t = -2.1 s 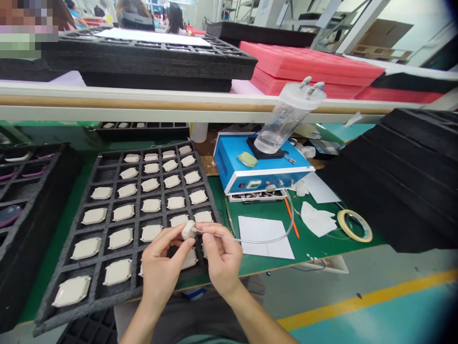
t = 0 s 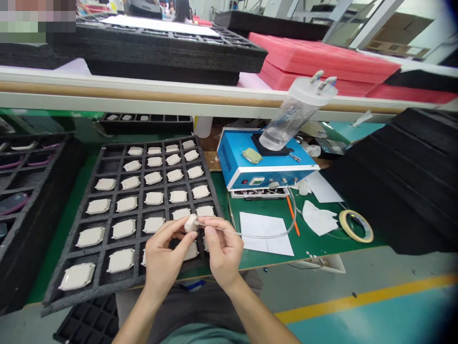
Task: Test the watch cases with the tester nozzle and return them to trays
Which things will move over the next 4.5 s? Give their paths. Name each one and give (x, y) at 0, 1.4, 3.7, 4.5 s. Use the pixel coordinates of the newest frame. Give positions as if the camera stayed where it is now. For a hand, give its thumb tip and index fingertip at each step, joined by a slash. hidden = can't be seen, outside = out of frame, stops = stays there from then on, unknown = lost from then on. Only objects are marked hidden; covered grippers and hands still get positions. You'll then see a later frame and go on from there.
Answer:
cream watch case: (191, 224) (182, 234) hidden (191, 223)
clear tester tube with nozzle: (265, 237) (266, 247) (270, 237) (259, 242)
left hand: (196, 231)/(192, 217) (176, 237)/(179, 222) unknown
right hand: (209, 227)/(203, 225) (210, 234)/(206, 231) (200, 232)/(197, 230) (213, 227)/(210, 223)

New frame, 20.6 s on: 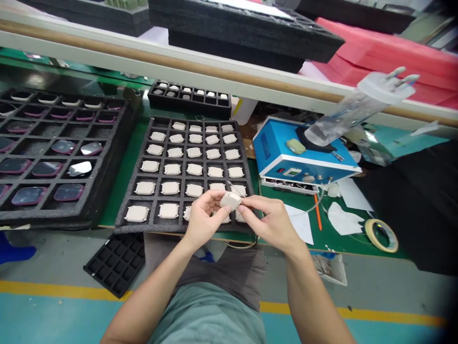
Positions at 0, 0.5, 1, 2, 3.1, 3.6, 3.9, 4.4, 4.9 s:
cream watch case: (230, 202) (231, 201) (219, 197) (176, 183) (195, 192) (188, 181) (198, 178) stops
cream watch case: (194, 190) (194, 190) (194, 190) (200, 186) (216, 192) (199, 180) (206, 194) (213, 200) (217, 203)
left hand: (235, 208)/(229, 196) (235, 208)/(228, 198) (222, 201)/(215, 197) (201, 184)/(195, 185) (214, 193)/(209, 191) (197, 179)/(192, 176) (205, 177)/(208, 186) (215, 189)/(214, 196) (220, 190)/(219, 196)
right hand: (240, 207)/(231, 207) (241, 204)/(233, 210) (240, 196)/(239, 204) (229, 200)/(223, 206) (227, 196)/(222, 198) (242, 200)/(238, 202) (229, 206)/(225, 210) (226, 206)/(220, 209) (223, 205)/(220, 206)

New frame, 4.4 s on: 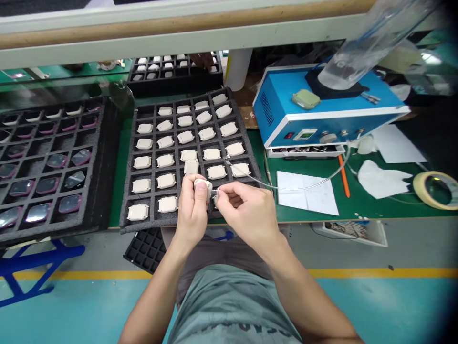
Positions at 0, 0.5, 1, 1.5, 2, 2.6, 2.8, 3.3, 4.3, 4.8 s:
cream watch case: (205, 190) (210, 192) (203, 192) (202, 191) (214, 177) (221, 176) stops
clear tester tube with nozzle: (299, 188) (299, 188) (299, 188) (298, 181) (303, 185) (304, 184) (303, 184) (304, 184) (300, 182) (303, 180)
left hand: (202, 179)/(206, 185) (208, 178)/(213, 184) (215, 191)/(207, 190) (215, 192)/(207, 189) (214, 180)/(215, 172) (223, 184)/(221, 170) (223, 185)/(222, 170) (223, 185)/(222, 170) (223, 183)/(221, 169) (222, 181)/(220, 169)
right hand: (221, 194)/(215, 197) (215, 194)/(214, 195) (292, 194)/(304, 196) (272, 175)/(267, 173) (247, 174)/(244, 173) (242, 179)/(240, 174) (242, 178)/(241, 173) (243, 177)/(240, 173) (242, 176)/(237, 173) (240, 174)/(236, 170)

